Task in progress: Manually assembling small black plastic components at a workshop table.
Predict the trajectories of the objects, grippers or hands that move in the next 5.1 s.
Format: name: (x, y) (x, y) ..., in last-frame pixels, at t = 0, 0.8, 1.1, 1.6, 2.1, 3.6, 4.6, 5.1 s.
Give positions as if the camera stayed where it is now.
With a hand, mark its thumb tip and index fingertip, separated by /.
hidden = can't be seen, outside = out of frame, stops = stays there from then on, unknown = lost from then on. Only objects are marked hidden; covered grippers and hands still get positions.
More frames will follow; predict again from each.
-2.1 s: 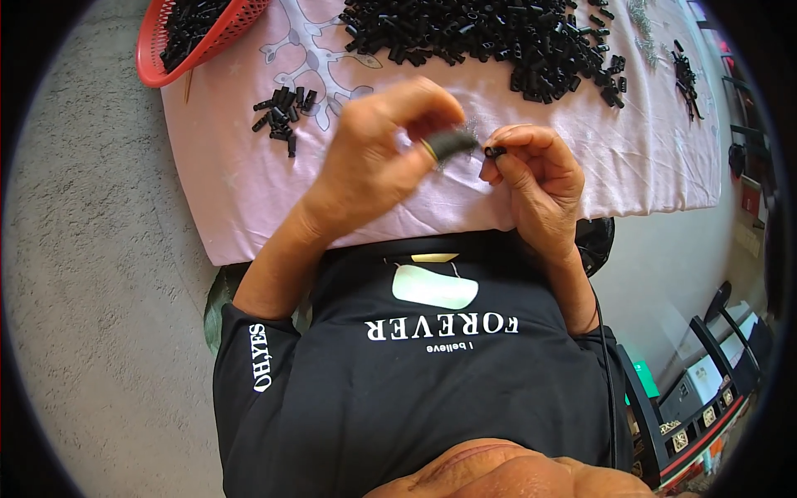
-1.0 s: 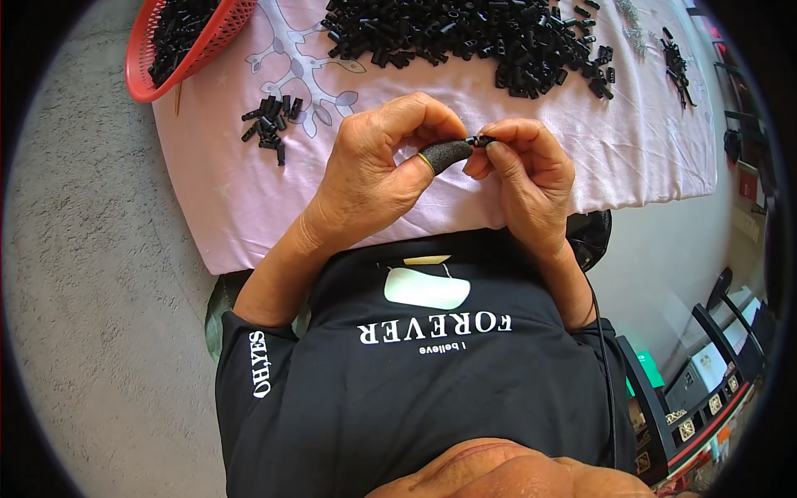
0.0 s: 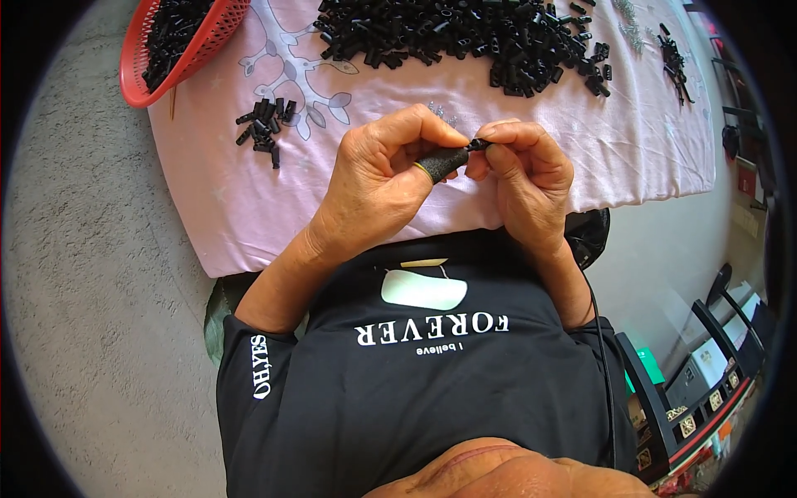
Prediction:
black plastic barrel housing: (481, 144) (486, 150) (489, 149) (492, 156) (497, 164) hidden (290, 95) (290, 95)
black plastic plunger insert: (471, 147) (477, 155) (482, 160) (487, 172) (493, 177) hidden (296, 104) (296, 104)
left hand: (444, 163)/(466, 146) (456, 172)/(466, 152) (464, 174)/(466, 150) (466, 178)/(499, 138) (488, 187)/(502, 149) (365, 82)/(386, 63) (451, 50)/(457, 38) (402, 61)/(420, 41)
right hand: (490, 151)/(484, 133) (492, 151)/(484, 133) (496, 148)/(484, 130) (497, 152)/(496, 112) (500, 159)/(495, 134) (525, 127)/(514, 100) (511, 126)/(501, 102) (505, 126)/(500, 99)

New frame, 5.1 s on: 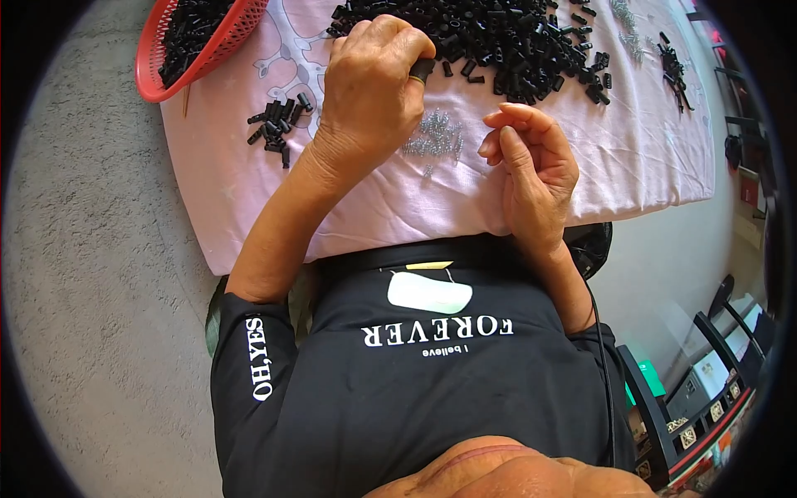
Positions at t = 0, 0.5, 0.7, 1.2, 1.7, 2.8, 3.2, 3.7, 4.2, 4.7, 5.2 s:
black plastic barrel housing: hidden hidden hidden (456, 94) (468, 114) (507, 129) (508, 129) hidden hidden hidden (480, 140)
tiny metal spring: hidden hidden hidden hidden hidden hidden hidden (434, 154) (452, 157) (445, 150) (438, 142)
left hand: (410, 69)/(427, 50) (454, 73)/(466, 64) (456, 73)/(464, 66) (422, 91)/(455, 73) (430, 118)/(460, 103) (389, 168)/(408, 157) (390, 175)/(409, 159) (400, 174)/(422, 150) (423, 172)/(446, 147) (421, 152)/(435, 128) (421, 154)/(430, 136)
right hand: (507, 132)/(502, 107) (519, 131)/(517, 99) (516, 131)/(518, 100) (512, 128)/(520, 98) (500, 131)/(509, 103) (523, 134)/(512, 115) (516, 137)/(510, 117) (468, 157)/(465, 143) (458, 162)/(461, 155) (463, 160)/(462, 150) (488, 147)/(475, 130)

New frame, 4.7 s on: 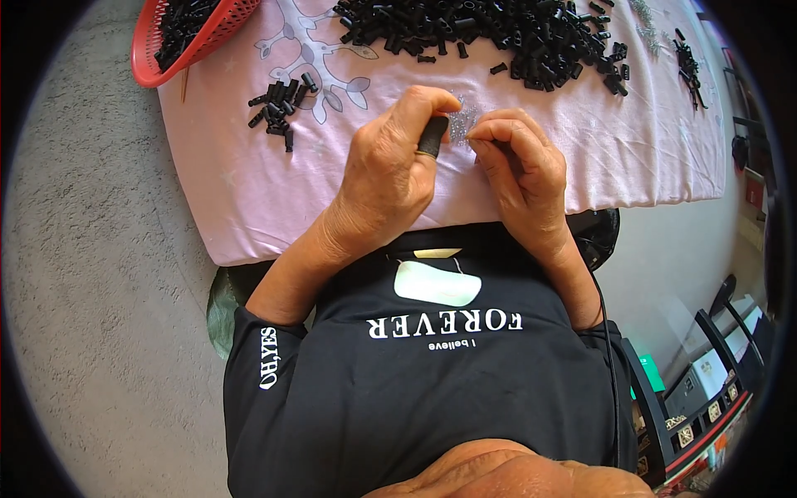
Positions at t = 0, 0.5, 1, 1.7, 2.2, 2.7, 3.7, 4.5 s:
black plastic barrel housing: hidden (497, 125) (495, 137) (505, 131) (507, 127) (507, 130) (510, 138) (509, 138)
tiny metal spring: (460, 133) (453, 125) (492, 137) hidden hidden hidden hidden hidden
black plastic plunger insert: (426, 59) (426, 59) (426, 59) (429, 59) (474, 109) (497, 132) (504, 143) (502, 151)
left hand: (434, 136)/(450, 110) (433, 137)/(444, 118) (463, 144)/(477, 128) (399, 69)/(423, 53) (445, 115)/(457, 97) (463, 142)/(481, 124) (499, 161)/(491, 138) (483, 156)/(497, 130)
right hand: (477, 144)/(478, 134) (504, 132)/(492, 113) (502, 140)/(496, 126) (512, 138)/(510, 120) (514, 132)/(508, 114) (512, 135)/(504, 118) (517, 138)/(509, 121) (510, 145)/(504, 119)

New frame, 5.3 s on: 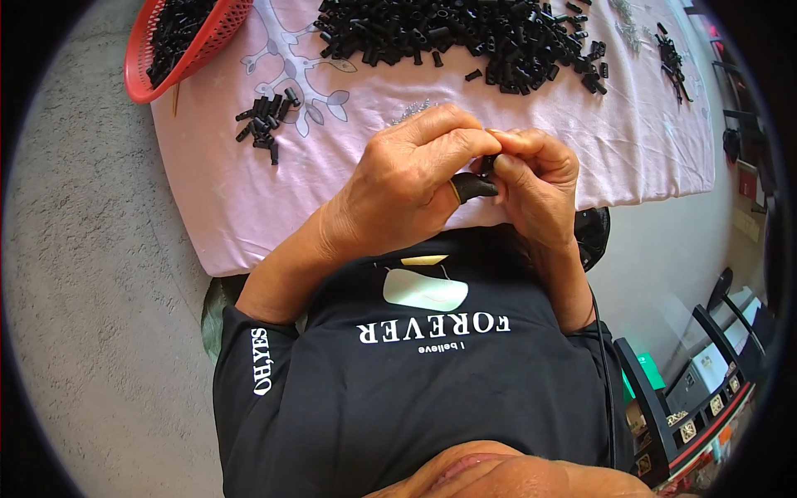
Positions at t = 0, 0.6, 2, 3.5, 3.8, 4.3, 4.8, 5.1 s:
tiny metal spring: hidden hidden hidden hidden (409, 119) (470, 147) hidden hidden
left hand: (476, 170)/(495, 146) (309, 105)/(302, 80) (442, 142)/(462, 127) (351, 137)/(376, 122) (382, 132)/(397, 116) (437, 146)/(453, 136) (356, 96)/(362, 78) (358, 98)/(372, 80)
right hand: (492, 162)/(493, 137) (502, 145)/(490, 109) (477, 145)/(473, 117) (488, 141)/(475, 117) (492, 140)/(484, 124) (486, 149)/(476, 134) (495, 145)/(489, 129) (495, 143)/(487, 128)

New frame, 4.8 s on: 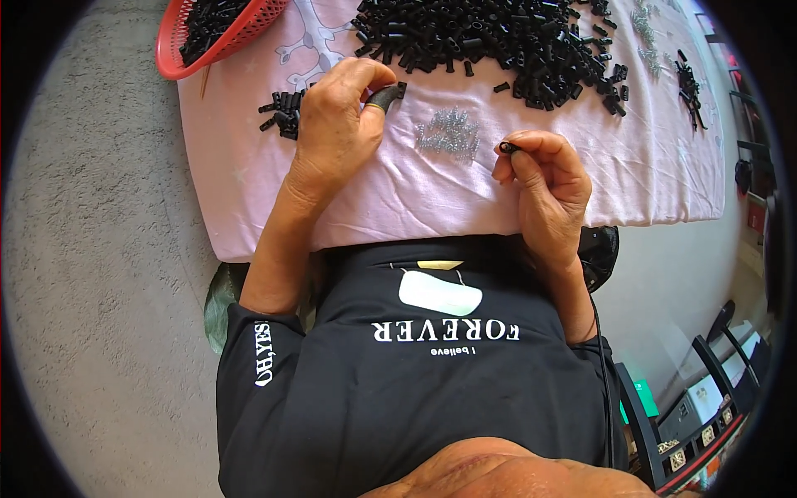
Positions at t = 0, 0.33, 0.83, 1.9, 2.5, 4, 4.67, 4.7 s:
black plastic barrel housing: (508, 148) (506, 147) (502, 147) hidden (511, 142) (517, 159) (522, 170) (523, 173)
black plastic barrel housing: (401, 90) (399, 91) (465, 124) hidden (407, 84) stops
black plastic plunger insert: (468, 68) (468, 68) (468, 68) hidden (499, 141) (510, 173) (518, 180) (519, 181)
left hand: (386, 96)/(393, 80) (387, 99)/(403, 82) (447, 132)/(461, 113) (454, 73)/(461, 63) (464, 146)/(484, 130) (480, 166)/(526, 139) (491, 166)/(538, 152) (493, 166)/(539, 153)

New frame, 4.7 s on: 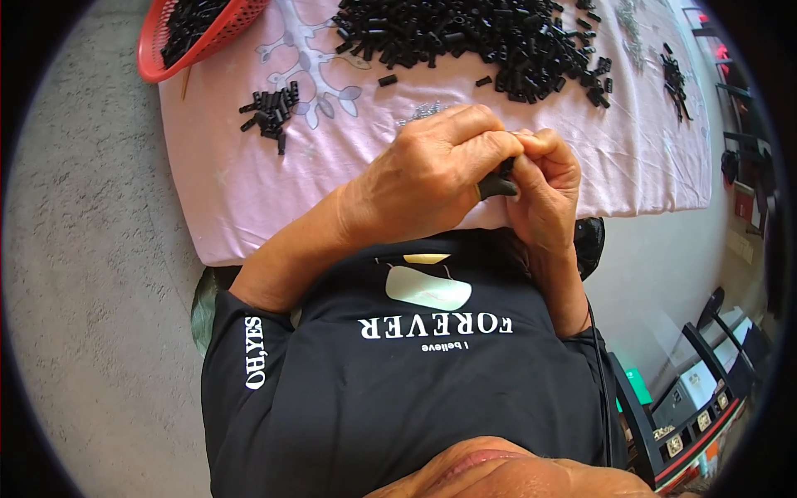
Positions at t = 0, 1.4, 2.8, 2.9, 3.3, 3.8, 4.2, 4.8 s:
black plastic barrel housing: (387, 80) (387, 80) (390, 82) (391, 83) (463, 152) (495, 151) (510, 144) (502, 136)
left hand: (475, 161)/(522, 146) (289, 102)/(292, 78) (376, 85)/(380, 71) (371, 82)/(380, 68) (419, 143)/(436, 124) (416, 146)/(430, 128) (384, 113)/(394, 101) (369, 129)/(404, 114)
right hand: (515, 157)/(518, 139) (522, 142)/(517, 99) (490, 137)/(485, 107) (487, 139)/(482, 110) (470, 153)/(470, 123) (490, 141)/(481, 123) (512, 135)/(501, 114) (497, 137)/(491, 107)

